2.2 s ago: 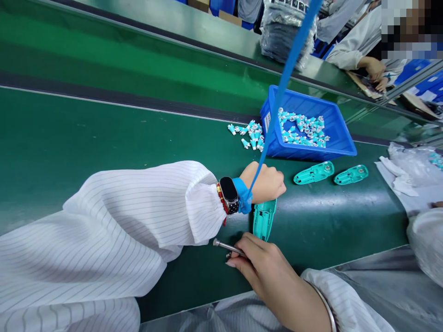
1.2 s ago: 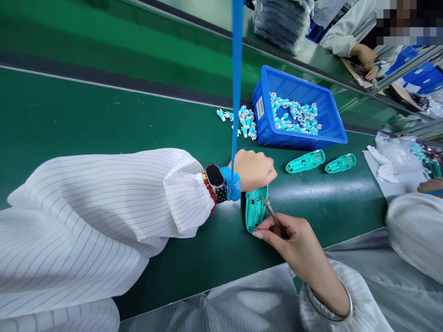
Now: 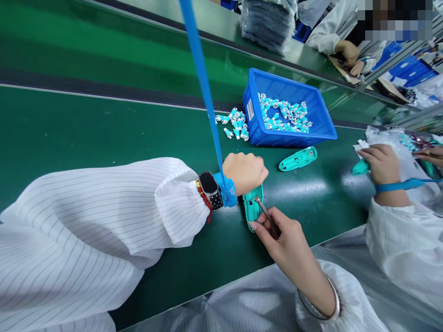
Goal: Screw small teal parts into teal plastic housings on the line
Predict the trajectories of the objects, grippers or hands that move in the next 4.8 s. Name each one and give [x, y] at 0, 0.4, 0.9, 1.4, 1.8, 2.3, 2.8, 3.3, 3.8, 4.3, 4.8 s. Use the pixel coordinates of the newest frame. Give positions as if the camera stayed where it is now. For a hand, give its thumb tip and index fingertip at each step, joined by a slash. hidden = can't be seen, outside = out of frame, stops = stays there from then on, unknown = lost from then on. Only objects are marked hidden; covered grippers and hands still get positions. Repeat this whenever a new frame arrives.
slim metal hand tool: [267, 216] [270, 215] [271, 216] [263, 214] [276, 218] [272, 228] [274, 216] [272, 218] [267, 217] [268, 212] [267, 224]
small metal spring contact: [252, 227] [255, 226] [256, 226] [254, 233] [252, 239] [253, 235] [257, 227] [257, 229] stops
right hand: [253, 223]/[261, 229] [255, 223]/[264, 232] [255, 222]/[266, 234] [248, 219]/[263, 224] [260, 232]/[262, 229] [260, 236]/[264, 244] [260, 226]/[265, 233] [261, 228]/[266, 236] [259, 228]/[267, 234] [256, 223]/[268, 226] [260, 227]/[261, 235]

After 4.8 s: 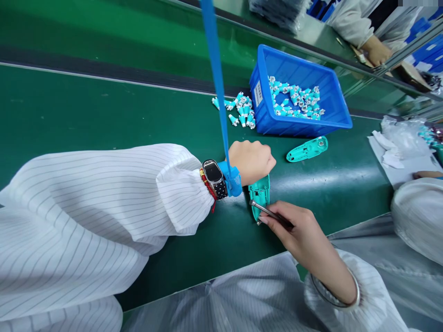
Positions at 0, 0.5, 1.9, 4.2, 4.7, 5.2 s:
slim metal hand tool: [272, 215] [267, 232] [272, 225] [334, 244] [320, 221] [296, 133]
right hand: [264, 217]/[265, 226] [269, 231]/[260, 223] [269, 225]/[263, 222] [394, 242]/[325, 251] [342, 219]/[297, 226] [280, 123]/[274, 132]

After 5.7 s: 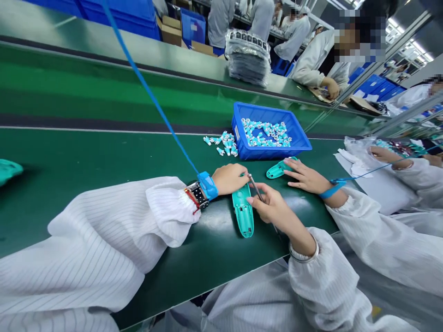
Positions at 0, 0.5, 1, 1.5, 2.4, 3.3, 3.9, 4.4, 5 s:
slim metal hand tool: [262, 200] [294, 145] [260, 132] [260, 171] [286, 180] [288, 200] [313, 171] [282, 168] [276, 168]
teal plastic housing: [242, 207] [237, 197] [233, 203] [233, 195] [255, 215] [256, 213] [311, 167] stops
teal plastic housing: [7, 171] [7, 171] [7, 171] [7, 171] [7, 171] [7, 171] [83, 199] [238, 196] [238, 198]
small teal and white part: hidden hidden hidden [251, 176] [271, 200] hidden hidden hidden hidden
left hand: [250, 176]/[245, 184] [256, 171]/[250, 178] [257, 176]/[252, 187] [259, 170]/[251, 177] [287, 227]/[267, 232] [248, 207]/[242, 186] [124, 163]/[104, 162] [240, 168]/[233, 177] [244, 169]/[236, 178]
right hand: [245, 200]/[247, 188] [275, 151]/[274, 144] [252, 137]/[256, 138] [249, 182]/[254, 182] [275, 194]/[275, 198] [279, 190]/[278, 199] [314, 163]/[315, 154] [311, 143]/[290, 174] [291, 152]/[283, 181]

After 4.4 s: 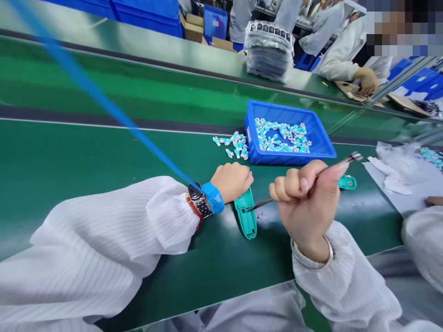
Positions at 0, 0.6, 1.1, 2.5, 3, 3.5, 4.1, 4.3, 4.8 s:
slim metal hand tool: [301, 185] [294, 187] [285, 192] [329, 243] [319, 250] [316, 256] [234, 144] [234, 142] [273, 180]
teal plastic housing: [244, 209] [248, 213] [252, 216] [254, 214] [257, 214] [257, 210] [249, 215] [246, 219] [236, 229]
left hand: [250, 173]/[241, 181] [254, 176]/[245, 184] [254, 179]/[248, 188] [253, 177]/[247, 185] [253, 176]/[247, 184] [262, 184]/[253, 187] [261, 202]/[255, 195] [259, 203]/[253, 200] [273, 215]/[256, 221]
right hand: [346, 159]/[312, 195] [317, 172]/[301, 203] [300, 188]/[294, 216] [378, 235]/[340, 258] [357, 264]/[330, 272] [327, 264]/[309, 269] [231, 154]/[232, 152] [236, 152]/[234, 154] [251, 181]/[256, 182]

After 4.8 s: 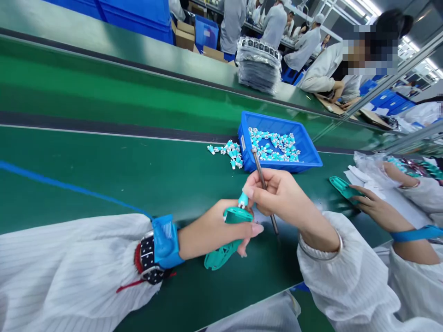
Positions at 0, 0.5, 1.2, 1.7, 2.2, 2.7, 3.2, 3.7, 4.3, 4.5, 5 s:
slim metal hand tool: [265, 192] [272, 215] [259, 226] [281, 210] [299, 198] [295, 193] [282, 200] [273, 206] [288, 201] [286, 202] [296, 228]
teal plastic housing: [227, 242] [235, 237] [217, 245] [314, 185] stops
teal plastic housing: hidden hidden hidden hidden outside [228, 221] [228, 224] stops
small teal and white part: [243, 200] [246, 230] [236, 221] hidden hidden hidden hidden hidden hidden hidden hidden
left hand: [266, 230]/[248, 237] [265, 256]/[241, 261] [259, 234]/[245, 248] unknown
right hand: [242, 194]/[248, 195] [245, 222]/[252, 225] [247, 208]/[252, 218] unknown

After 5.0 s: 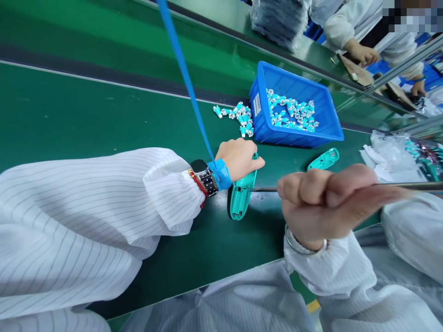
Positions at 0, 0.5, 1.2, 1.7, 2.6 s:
slim metal hand tool: [339, 188] [319, 216] [322, 216] [247, 125] [313, 164]
teal plastic housing: [242, 190] [245, 190] [250, 186] [248, 189] [228, 194]
left hand: [260, 159]/[250, 158] [260, 159]/[250, 158] [271, 168]/[259, 162] [268, 169]/[247, 170] [282, 223]/[251, 215]
right hand: [391, 176]/[338, 209] [370, 218]/[312, 234] [344, 221]/[308, 233] [252, 134]/[249, 133] [283, 167]/[275, 172]

